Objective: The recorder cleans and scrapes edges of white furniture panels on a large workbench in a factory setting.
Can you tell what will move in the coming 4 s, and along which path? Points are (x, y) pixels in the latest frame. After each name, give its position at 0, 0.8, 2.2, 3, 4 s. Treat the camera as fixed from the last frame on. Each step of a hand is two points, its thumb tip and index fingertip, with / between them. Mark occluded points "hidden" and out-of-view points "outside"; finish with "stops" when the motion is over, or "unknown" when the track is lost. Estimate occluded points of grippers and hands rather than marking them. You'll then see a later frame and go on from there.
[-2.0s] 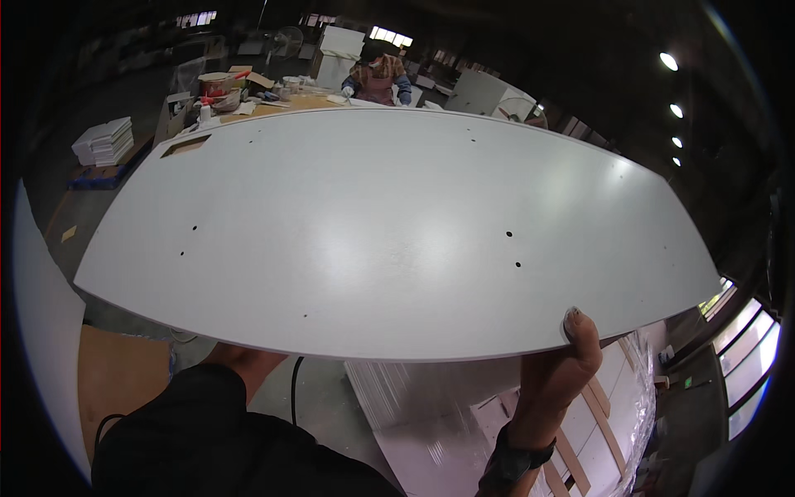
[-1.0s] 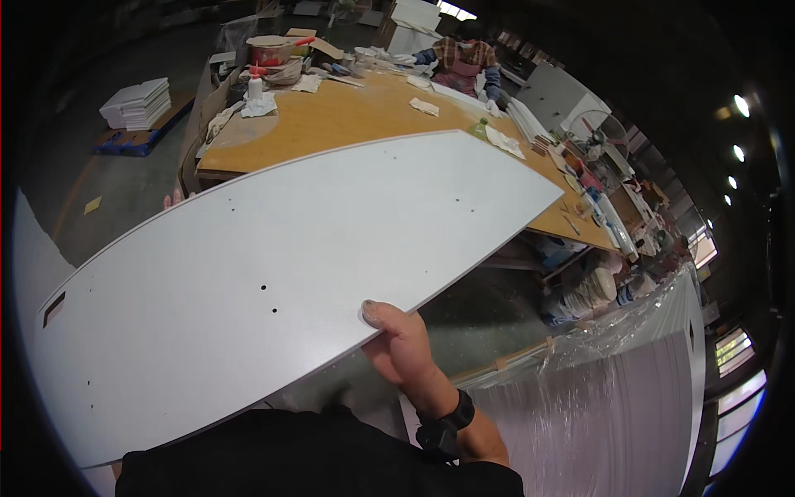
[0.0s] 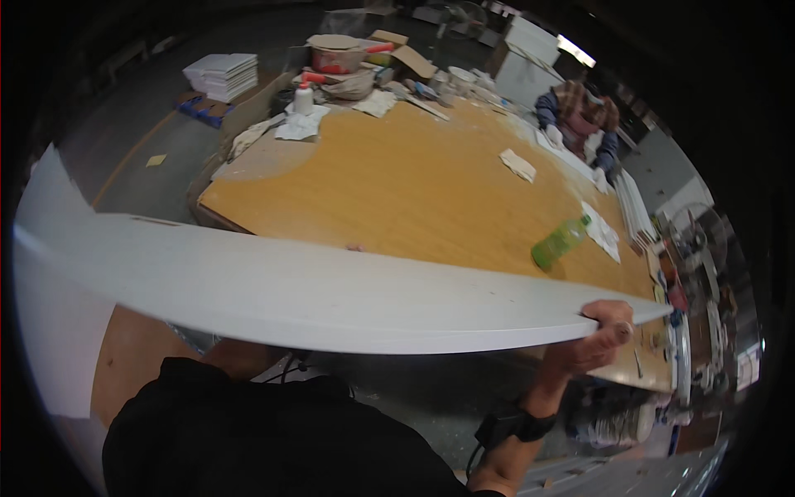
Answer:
large white panel with cutout: (335, 298) (481, 220) (556, 239) (514, 306) (476, 316)
beige wiping cloth: (672, 405) (672, 405) (649, 293) (630, 356) (597, 340)
left hand: (350, 268)/(374, 262) (520, 181)/(531, 146) (578, 170)/(553, 155) (557, 229)/(537, 225) (528, 251)/(517, 244)
right hand: (628, 334)/(591, 317) (571, 198)/(576, 198) (640, 302)/(639, 304) (626, 354)/(618, 359) (598, 351)/(606, 335)

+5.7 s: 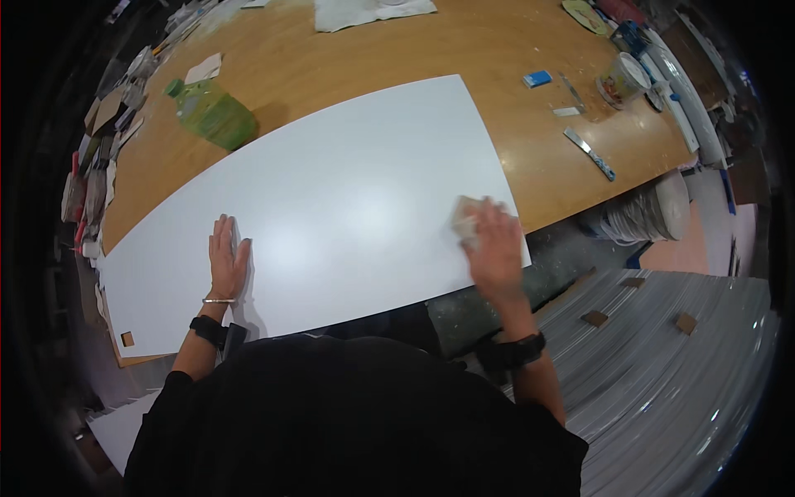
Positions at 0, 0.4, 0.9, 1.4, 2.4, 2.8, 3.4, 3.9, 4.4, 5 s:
beige wiping cloth: (472, 221) (280, 324) (560, 223) (501, 205) (454, 117) (444, 88) (449, 93) (403, 213) (238, 302) (145, 351)
left hand: (245, 242)/(230, 218) (256, 290)/(238, 259) (299, 315)/(289, 276) (415, 305)/(432, 259) (275, 216)/(253, 195) (280, 214)/(260, 194) (262, 212)/(252, 195) (177, 323)/(167, 317) (184, 335)/(170, 327) (176, 386)/(171, 382)
right hand: (453, 251)/(462, 219) (286, 350)/(266, 322) (539, 228)/(561, 217) (487, 225)/(509, 198) (444, 136)/(455, 107) (422, 105)/(432, 81) (421, 110)/(437, 88) (398, 235)/(398, 208) (245, 323)/(218, 303) (145, 361)/(132, 356)

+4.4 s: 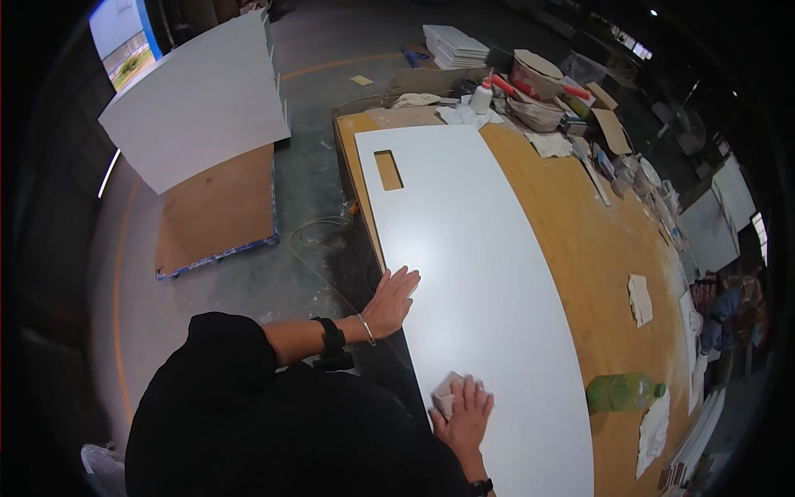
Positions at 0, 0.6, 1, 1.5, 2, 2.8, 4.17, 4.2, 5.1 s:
large white panel with cutout: (497, 348) (497, 348) (497, 348) (465, 330) (449, 310) (477, 350) (517, 465) stops
beige wiping cloth: (451, 394) (361, 173) (447, 139) (507, 201) (501, 203) (500, 280) outside stops
left hand: (407, 301)/(417, 277) (319, 229)/(322, 215) (355, 162)/(358, 147) (357, 177)/(360, 161) (348, 180)/(351, 164) (336, 170)/(318, 163) (452, 399)/(441, 374) (460, 416)/(456, 391) (541, 493)/(553, 469)
right hand: (435, 412)/(459, 385) (353, 181)/(360, 157) (432, 136)/(447, 128) (487, 187)/(511, 188) (486, 200)/(507, 196) (494, 291)/(517, 281) outside outside outside

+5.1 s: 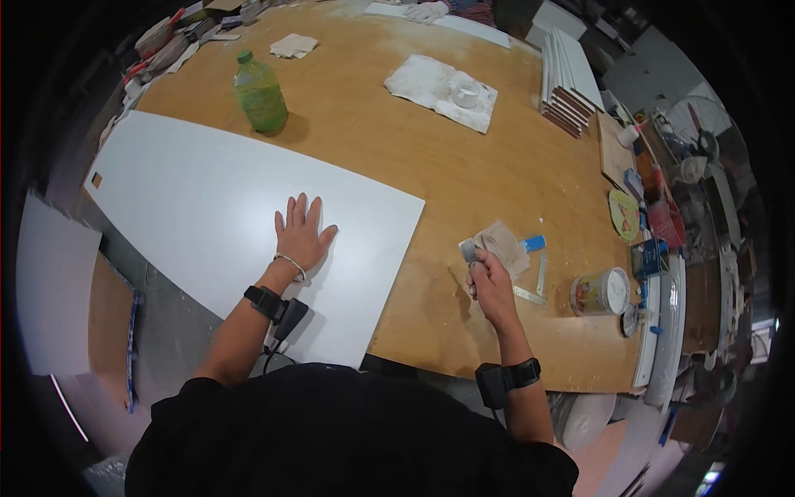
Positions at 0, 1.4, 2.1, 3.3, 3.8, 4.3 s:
putty knife with blue patterned handle: (472, 261) (457, 233) (482, 280) (497, 283) (474, 284) (471, 285)
flat metal scraper blade: (528, 296) (528, 296) (521, 294) (484, 277) (478, 283) (474, 286)
left hand: (331, 231)/(312, 202) (303, 196)/(281, 182) (475, 277)/(475, 284) (488, 291)/(484, 296) (478, 292)/(472, 299) (471, 291)/(463, 306)
right hand: (476, 265)/(470, 260) (455, 220)/(454, 229) (523, 301)/(524, 292) (491, 284)/(479, 270) (477, 289)/(465, 272) (471, 292)/(458, 281)

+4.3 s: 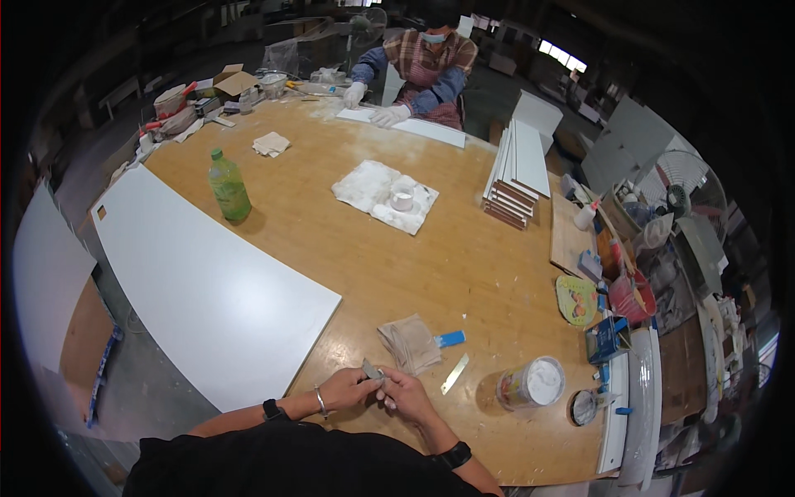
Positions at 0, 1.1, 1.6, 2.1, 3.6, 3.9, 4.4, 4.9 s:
putty knife with blue patterned handle: (371, 373) (370, 380) (355, 395) (346, 403) (344, 396) (379, 371) (554, 397) (538, 389)
flat metal scraper blade: (381, 375) (393, 366) (367, 380) (389, 355) (422, 365) (438, 361) stops
left hand: (378, 380)/(372, 393) (376, 377)/(379, 384) (375, 390)/(374, 397) (374, 372)/(376, 383) (367, 365)/(368, 371) (383, 333)/(389, 333) (263, 270)/(263, 262) (209, 285)/(202, 276)
right hand: (381, 381)/(371, 371) (400, 373)/(393, 366) (376, 387)/(370, 374) (395, 371)/(391, 360) (421, 368)/(424, 352) (387, 377)/(386, 358) (559, 405)/(563, 390) (539, 394)/(541, 383)

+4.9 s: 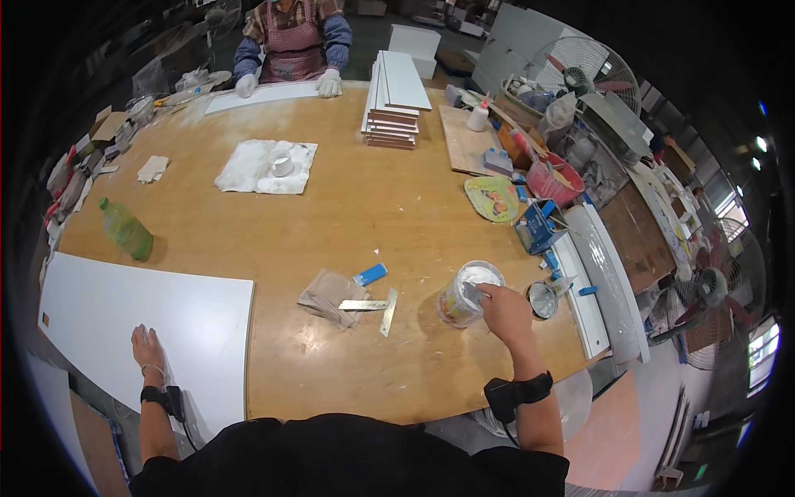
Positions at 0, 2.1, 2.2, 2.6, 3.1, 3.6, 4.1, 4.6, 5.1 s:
putty knife with blue patterned handle: (481, 296) (485, 302) (485, 302) (492, 297) (490, 297) (303, 297) (276, 299) (278, 298) (271, 279)
right hand: (484, 300)/(481, 288) (490, 305)/(489, 294) (491, 305)/(490, 294) (496, 302)/(494, 290) (491, 300)/(488, 291) (309, 306)/(297, 285) (280, 305)/(275, 289) (282, 304)/(275, 288) (274, 286)/(269, 271)

